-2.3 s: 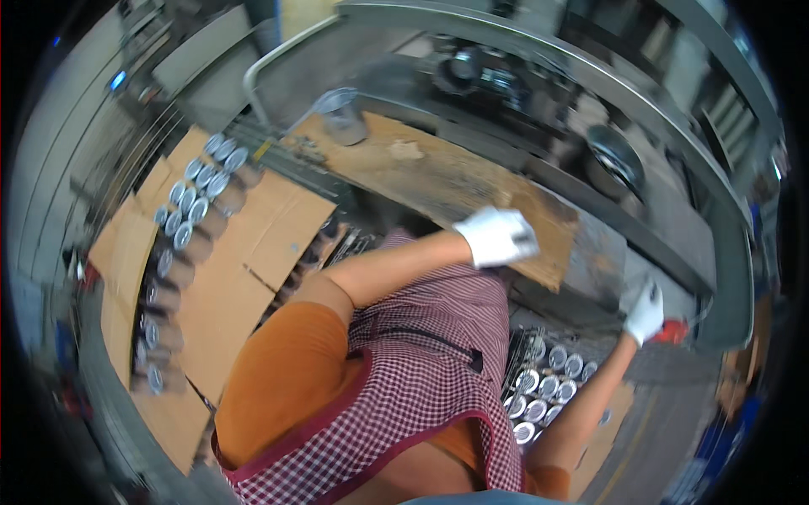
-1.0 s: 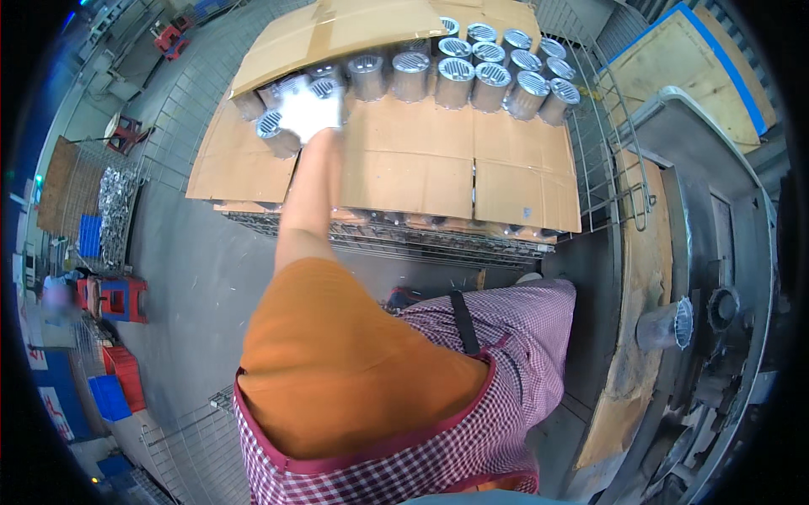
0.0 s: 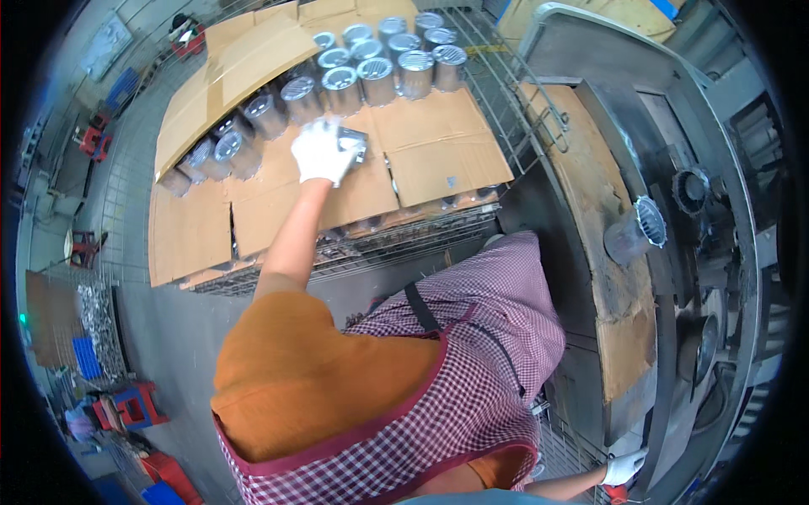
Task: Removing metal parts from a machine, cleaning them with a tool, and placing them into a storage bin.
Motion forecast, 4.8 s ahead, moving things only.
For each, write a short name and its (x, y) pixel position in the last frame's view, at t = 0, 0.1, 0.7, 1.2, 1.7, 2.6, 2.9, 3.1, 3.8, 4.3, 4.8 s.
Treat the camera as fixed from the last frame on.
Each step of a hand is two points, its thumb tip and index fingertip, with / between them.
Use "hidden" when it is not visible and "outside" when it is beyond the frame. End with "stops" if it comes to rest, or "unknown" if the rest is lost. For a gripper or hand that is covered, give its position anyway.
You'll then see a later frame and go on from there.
ribbed metal cup: (346, 145) (345, 135) (357, 132) (571, 77) (581, 106) (584, 112) stops
left hand: (355, 146)/(331, 122) (340, 146)/(309, 136) (365, 100)/(348, 106) (588, 64)/(574, 46) (627, 156)/(636, 136) (597, 164)/(599, 145) (592, 162)/(597, 142) (589, 166)/(605, 149) (598, 183)/(616, 162) (601, 188)/(605, 172) (603, 191)/(606, 178)

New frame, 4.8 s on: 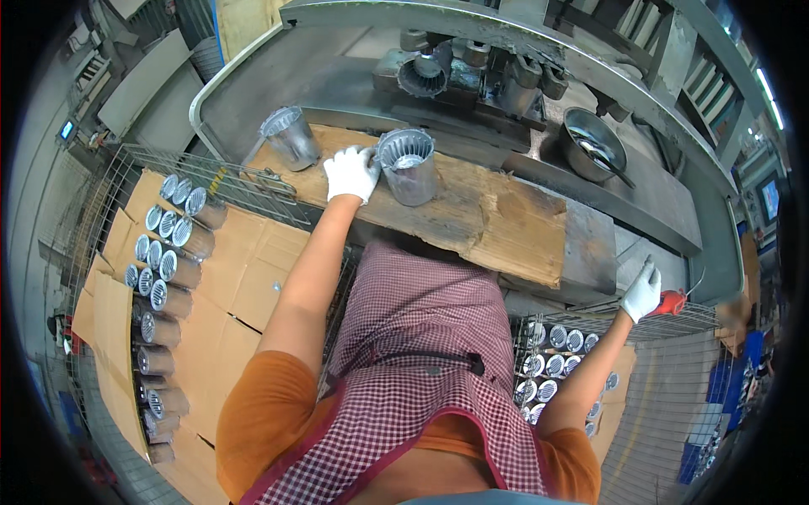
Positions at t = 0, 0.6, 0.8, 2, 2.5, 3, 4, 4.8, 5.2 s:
ribbed metal cup: (408, 167) (408, 167) (408, 167) (408, 167) (408, 167) (413, 165) (376, 67) (384, 64) (384, 64)
ribbed metal cup: (423, 72) (423, 72) (423, 72) (385, 51) (483, 63) (480, 76) stops
ribbed metal cup: (520, 91) (520, 91) (520, 91) (483, 187) (483, 189) (483, 189) (483, 189) (503, 179) (540, 217)
red-handled tool: (670, 302) (670, 302) (670, 302) (670, 302) (670, 302) (670, 302) (670, 302) (673, 292) (559, 277)
left hand: (374, 160)/(367, 147) (374, 165)/(369, 152) (375, 163)/(369, 151) (415, 65)/(404, 64) (489, 80)/(474, 70) (445, 167)/(411, 171) (407, 72)/(389, 62) (514, 205)/(505, 168) (536, 240)/(558, 221)
right hand: (650, 260)/(648, 263) (651, 261)/(648, 266) (644, 248)/(651, 251) (490, 170)/(506, 156) (475, 104)/(492, 106) (471, 103)/(486, 106) (645, 261)/(643, 266) (661, 277)/(672, 276) (535, 284)/(541, 282)

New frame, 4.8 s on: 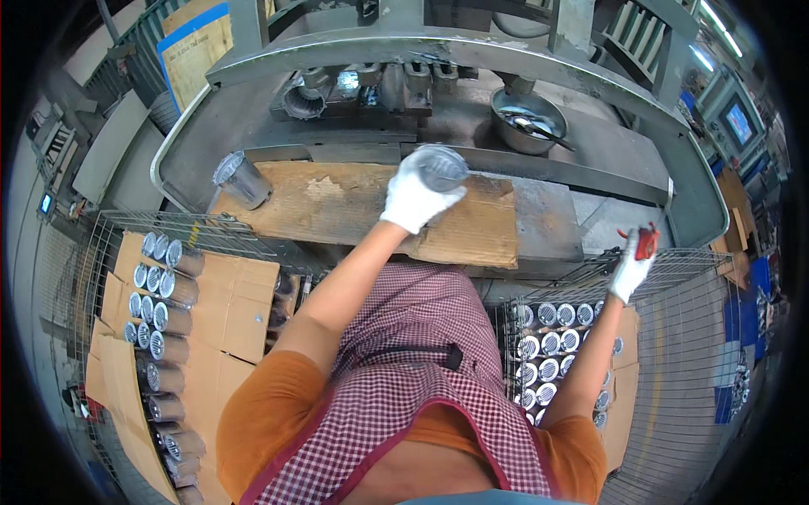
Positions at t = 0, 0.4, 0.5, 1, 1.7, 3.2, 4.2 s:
ribbed metal cup: (437, 174) (483, 201) (479, 200) (467, 201) (460, 196) (403, 189) (403, 189)
red-handled tool: (646, 242) (519, 255) (512, 254) (505, 247) (512, 238) (643, 252) (643, 252)
left hand: (455, 196)/(438, 163) (486, 225)/(502, 201) (482, 222)/(495, 197) (470, 222)/(476, 195) (468, 219)/(467, 194) (351, 183)/(338, 175) (353, 182)/(343, 177)
right hand: (630, 231)/(643, 227) (496, 267)/(505, 265) (493, 260)/(501, 260) (489, 258)/(501, 253) (487, 256)/(497, 247) (559, 139)/(582, 129) (469, 61)/(484, 63)

